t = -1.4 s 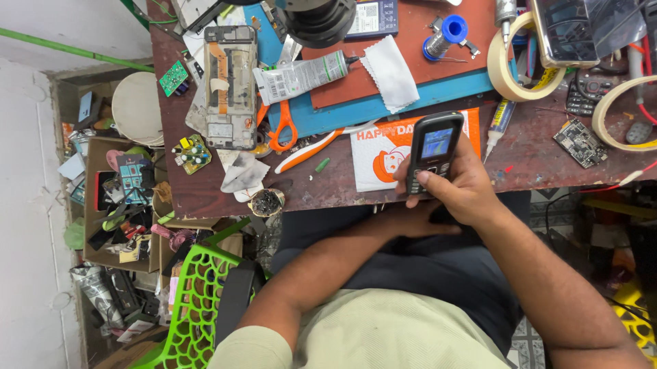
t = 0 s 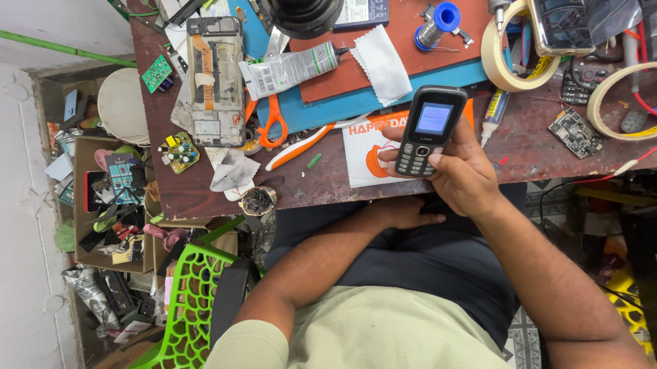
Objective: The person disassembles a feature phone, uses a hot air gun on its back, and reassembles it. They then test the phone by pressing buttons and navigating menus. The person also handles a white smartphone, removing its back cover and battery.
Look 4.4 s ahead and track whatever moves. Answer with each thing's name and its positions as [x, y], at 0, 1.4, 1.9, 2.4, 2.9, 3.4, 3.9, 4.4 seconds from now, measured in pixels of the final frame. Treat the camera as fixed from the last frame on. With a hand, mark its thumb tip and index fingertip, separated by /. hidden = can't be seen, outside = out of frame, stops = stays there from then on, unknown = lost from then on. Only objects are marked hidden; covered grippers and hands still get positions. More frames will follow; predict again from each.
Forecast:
dark grey keypad feature phone: [429, 132] [408, 154] [387, 141] [411, 132] [404, 128] [385, 131] [376, 153] [416, 76]
left hand: [453, 221]/[430, 205] [409, 174]/[400, 118] [365, 120]/[380, 86] [427, 154]/[384, 106] [417, 153]/[383, 84] [397, 137]/[394, 112] [367, 148]/[377, 125] [376, 137]/[391, 102]
right hand: [431, 158]/[427, 103] [413, 192]/[432, 127] [397, 209]/[426, 128] [450, 168]/[470, 103] [423, 179]/[444, 120] [481, 162]/[436, 174] [400, 193]/[416, 137] [425, 116]/[429, 84]

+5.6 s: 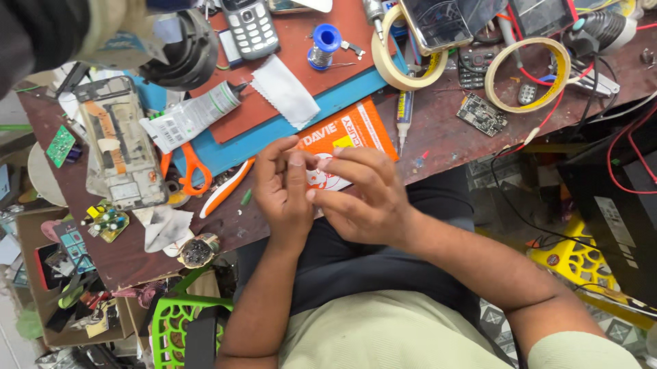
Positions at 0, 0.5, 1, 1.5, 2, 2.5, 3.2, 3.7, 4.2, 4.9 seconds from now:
left hand: [298, 157]/[295, 140] [289, 162]/[295, 137] [300, 162]/[295, 135] [302, 158]/[293, 133] [306, 157]/[296, 131] [312, 154]/[301, 128] [316, 153]/[304, 127] [318, 153]/[305, 127] [324, 152]/[309, 125] [349, 152]/[336, 140]
right hand: [327, 189]/[323, 187] [418, 124]/[458, 112] [337, 183]/[348, 165] [337, 184]/[335, 156] [339, 180]/[347, 160] [335, 183]/[334, 155] [336, 172]/[350, 157] [337, 169]/[351, 156] [341, 163]/[352, 156] [347, 147]/[358, 148]

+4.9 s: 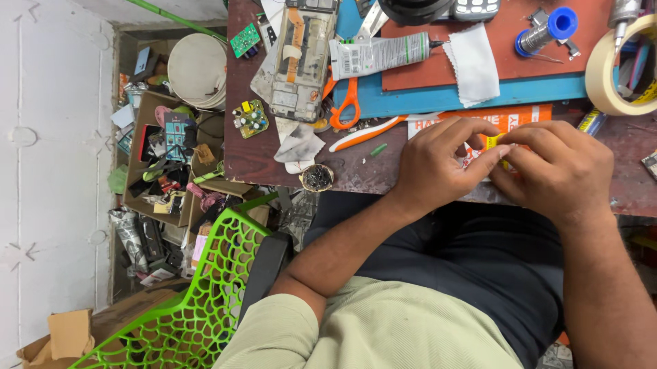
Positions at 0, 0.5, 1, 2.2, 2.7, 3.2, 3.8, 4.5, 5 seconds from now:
dark grey keypad feature phone: [475, 7] [475, 7] [475, 7] [475, 7] [475, 7] [475, 7] [475, 7] [538, 0] [491, 139]
left hand: [502, 150]/[494, 133] [456, 150]/[494, 124] [493, 155]/[486, 123] [496, 155]/[488, 127] [496, 154]/[488, 126] [494, 152]/[488, 120] [464, 129]/[456, 145] [467, 129]/[463, 143] [470, 128]/[483, 119]
right hand: [495, 146]/[510, 151] [485, 153]/[501, 154] [484, 154]/[502, 154] [488, 158]/[505, 152] [488, 158]/[505, 152] [480, 164]/[499, 150] [486, 91]/[508, 80] [588, 8]/outside [495, 178]/[520, 131]

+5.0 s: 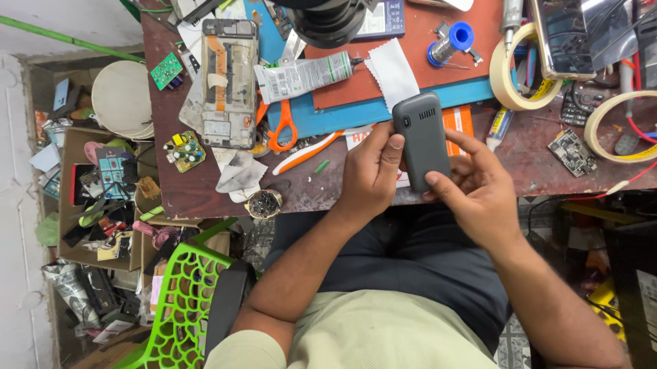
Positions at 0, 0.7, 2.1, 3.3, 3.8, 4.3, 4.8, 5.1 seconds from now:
left hand: [401, 137]/[412, 126] [406, 140]/[413, 128] [404, 167]/[391, 90] [408, 167]/[395, 97] [410, 167]/[404, 96] stops
right hand: [433, 178]/[447, 132] [432, 177]/[452, 144] [410, 191]/[423, 126] [430, 177]/[422, 149] [415, 181]/[422, 132] [441, 168]/[423, 144] [442, 171]/[425, 151] [442, 173]/[426, 153]

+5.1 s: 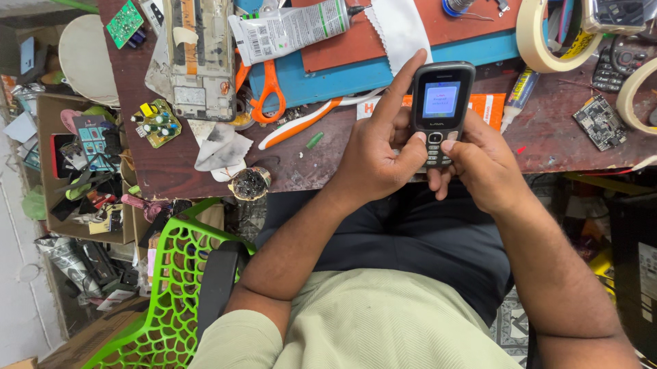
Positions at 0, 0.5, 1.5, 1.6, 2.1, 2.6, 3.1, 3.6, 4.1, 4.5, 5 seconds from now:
left hand: [414, 142]/[413, 54] [416, 142]/[413, 58] [416, 142]/[413, 56] [416, 141]/[412, 57] [420, 146]/[417, 63] [424, 145]/[416, 63] [425, 147]/[425, 69] [425, 145]/[418, 64] stops
right hand: [448, 146]/[430, 123] [431, 155]/[433, 104] [441, 142]/[432, 114] [444, 139]/[432, 116] [444, 143]/[432, 118] [440, 145]/[431, 118] [449, 145]/[432, 117] [441, 145]/[431, 118] [438, 145]/[430, 118] [435, 140]/[434, 116] [439, 139]/[437, 117]

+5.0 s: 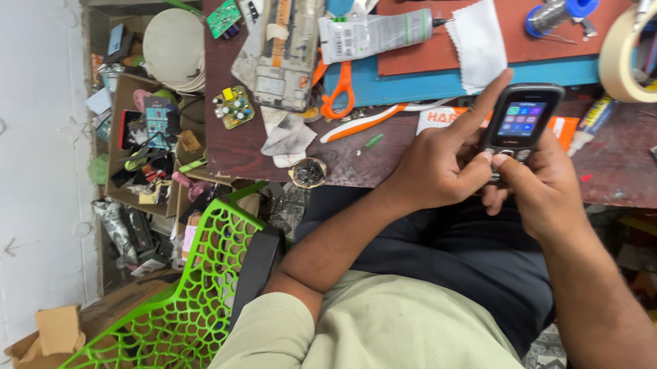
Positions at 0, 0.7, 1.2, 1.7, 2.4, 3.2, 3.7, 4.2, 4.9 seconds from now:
dark grey keypad feature phone: [516, 127] [504, 133] [501, 134] [499, 132] [468, 127] hidden hidden outside outside
left hand: [479, 161]/[495, 79] [469, 157]/[488, 73] [467, 155]/[486, 73] [470, 153]/[486, 72] [475, 146]/[447, 66] [470, 44]/outside [501, 8]/outside [488, 116]/[506, 76] [475, 120]/[494, 89]
right hand: [498, 156]/[499, 134] [504, 165]/[484, 142] [501, 161]/[481, 141] [499, 161]/[479, 139] [481, 156]/[485, 121] [450, 148]/[472, 112] [443, 148]/[462, 112] [458, 150]/[491, 117] [469, 146]/[480, 117]

